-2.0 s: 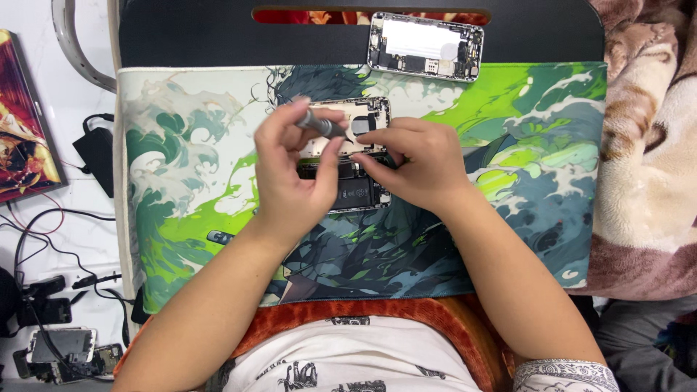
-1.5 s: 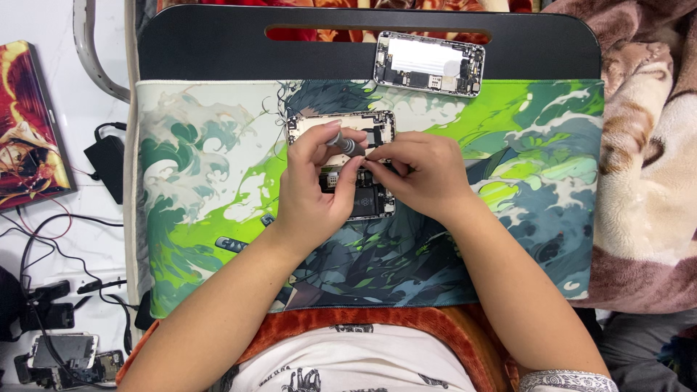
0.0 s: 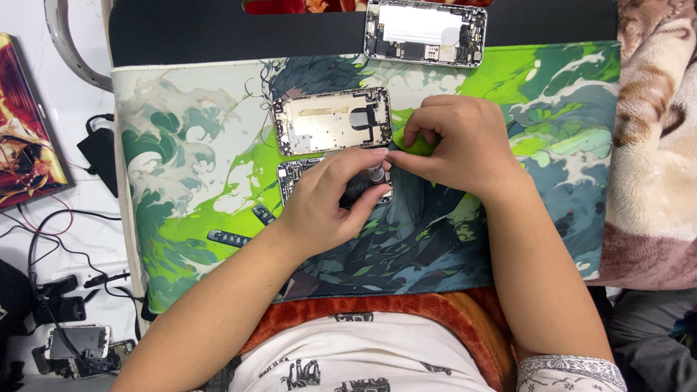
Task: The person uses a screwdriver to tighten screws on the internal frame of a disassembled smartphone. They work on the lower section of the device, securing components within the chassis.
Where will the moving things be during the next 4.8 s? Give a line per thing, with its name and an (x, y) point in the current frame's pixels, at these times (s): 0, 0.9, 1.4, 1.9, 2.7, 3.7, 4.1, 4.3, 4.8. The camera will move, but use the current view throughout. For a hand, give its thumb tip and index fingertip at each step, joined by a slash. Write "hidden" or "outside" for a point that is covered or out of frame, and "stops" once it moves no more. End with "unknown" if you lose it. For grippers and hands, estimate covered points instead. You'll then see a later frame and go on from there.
gray precision screwdriver: (367, 180) (366, 179) hidden hidden hidden (318, 111) (335, 132) (344, 140) (351, 147)
left hand: (387, 189)/(381, 153) (385, 188)/(378, 154) (407, 221)/(406, 215) (406, 203)/(406, 209) (384, 219)/(411, 202) (330, 130)/(304, 84) (349, 147)/(320, 107) (357, 152)/(339, 122) (362, 159)/(353, 134)
right hand: (396, 158)/(416, 144) (394, 158)/(414, 143) (394, 157)/(415, 145) (396, 156)/(414, 145) (390, 158)/(414, 147) (381, 148)/(389, 136) (362, 153)/(359, 141) (370, 155)/(366, 145) (369, 163)/(374, 150)

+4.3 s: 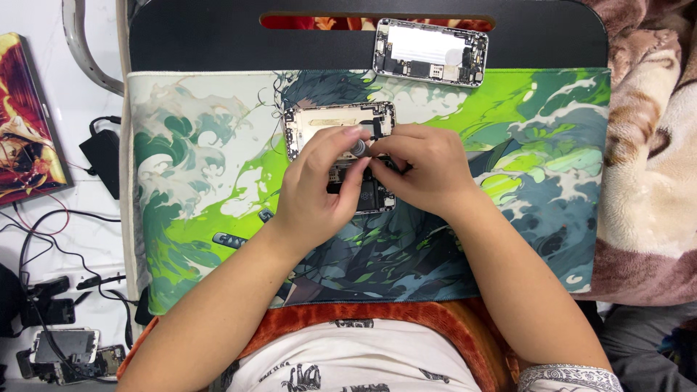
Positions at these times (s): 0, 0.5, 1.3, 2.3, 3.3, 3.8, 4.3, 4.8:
gray precision screwdriver: (357, 149) (364, 156) (358, 159) hidden hidden hidden (304, 99) (315, 106)
left hand: (367, 160)/(355, 131) (372, 168)/(368, 143) (368, 174)/(360, 136) (382, 186)/(383, 165) (388, 197)/(380, 201) (376, 192)/(391, 172) (318, 117)/(286, 81) (328, 122)/(297, 86)
right hand: (377, 164)/(374, 154) (375, 172)/(381, 159) (402, 157)/(420, 148) (397, 169)/(415, 156) (395, 168)/(415, 157) (399, 169)/(414, 156) (393, 164)/(413, 156) (388, 151)/(393, 143)

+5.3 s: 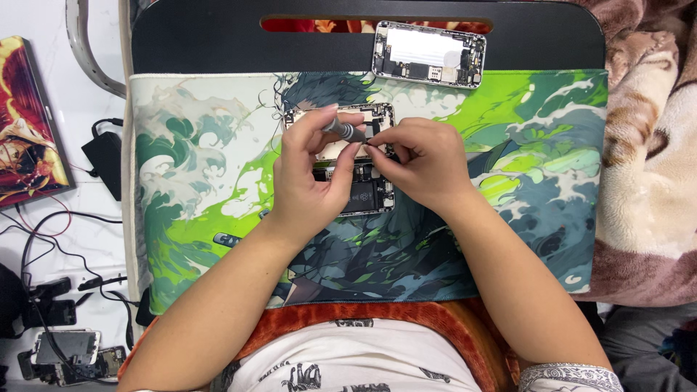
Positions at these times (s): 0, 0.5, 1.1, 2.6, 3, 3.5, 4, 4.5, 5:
gray precision screwdriver: (346, 131) (357, 140) (337, 138) (341, 136) (347, 138) hidden hidden hidden (335, 122)
left hand: (357, 147)/(334, 110) (363, 154)/(351, 119) (350, 153)/(326, 114) (353, 156)/(336, 113) (359, 155)/(347, 113) (374, 171)/(365, 170) (375, 174)/(369, 175) (376, 170)/(368, 174) (342, 133)/(328, 100)
right hand: (373, 152)/(376, 144) (375, 159)/(374, 147) (395, 161)/(411, 153) (391, 166)/(409, 156) stops

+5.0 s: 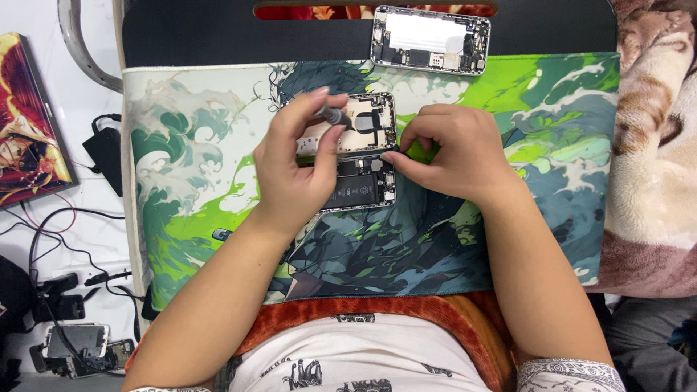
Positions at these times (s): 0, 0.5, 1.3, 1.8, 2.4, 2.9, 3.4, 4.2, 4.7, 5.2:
gray precision screwdriver: (332, 115) (348, 123) (358, 135) (351, 128) (373, 184) (375, 186) hidden hidden (337, 137) (317, 115)
left hand: (341, 127)/(325, 92) (353, 134)/(333, 100) (362, 144)/(350, 112) (364, 149)/(340, 100) (389, 197)/(386, 157) (392, 199)/(392, 158) (404, 225)/(401, 223) (396, 220)/(400, 227) (340, 151)/(329, 111) (325, 131)/(305, 86)
right hand: (391, 159)/(410, 150) (372, 149)/(376, 132) (376, 151)/(379, 143) (384, 170)/(384, 134) (400, 161)/(418, 148) (401, 161)/(421, 149) (395, 163)/(421, 152) (396, 161)/(420, 152) (393, 164)/(419, 153) (391, 146)/(401, 142)

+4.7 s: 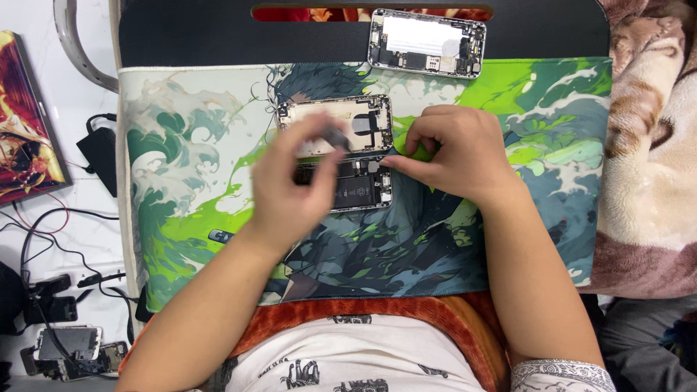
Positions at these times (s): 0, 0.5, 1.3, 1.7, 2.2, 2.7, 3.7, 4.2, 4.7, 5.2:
gray precision screwdriver: (335, 137) (316, 115) (328, 123) (339, 131) (356, 146) (354, 146) (356, 149) (347, 141) (349, 147) (348, 146)
left hand: (339, 152)/(328, 112) (323, 132)/(303, 87) (340, 138)/(316, 96) (349, 145)/(333, 106) (360, 158)/(362, 131) (357, 157)/(356, 127) (360, 158)/(362, 132) (353, 153)/(339, 118) (360, 166)/(343, 121) (359, 163)/(339, 120)
right hand: (391, 164)/(417, 153) (389, 147)/(399, 143) (360, 158)/(361, 148) (364, 159)/(365, 149) (365, 164)/(372, 152) (367, 163)/(370, 150) (367, 165)/(372, 152) (374, 173)/(376, 152) (388, 164)/(408, 148) (374, 184)/(380, 164)

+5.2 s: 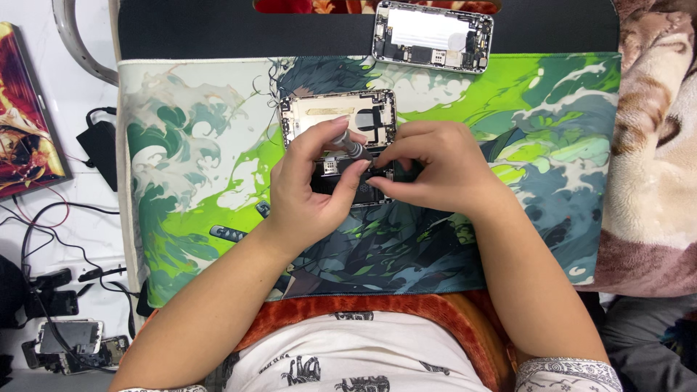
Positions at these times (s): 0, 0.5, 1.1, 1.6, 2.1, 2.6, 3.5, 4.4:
gray precision screwdriver: (352, 146) (352, 146) (346, 144) (360, 161) (372, 187) (374, 190) hidden hidden
left hand: (362, 162)/(343, 120) (363, 163)/(344, 120) (358, 161)/(333, 122) (368, 178)/(356, 141) (386, 198)/(389, 168) (386, 198)/(389, 170) (391, 204)/(400, 181) (406, 233)/(410, 228)
right hand: (378, 183)/(383, 164) (376, 177)/(381, 165) (377, 180)/(376, 156) (394, 159)/(413, 144) stops

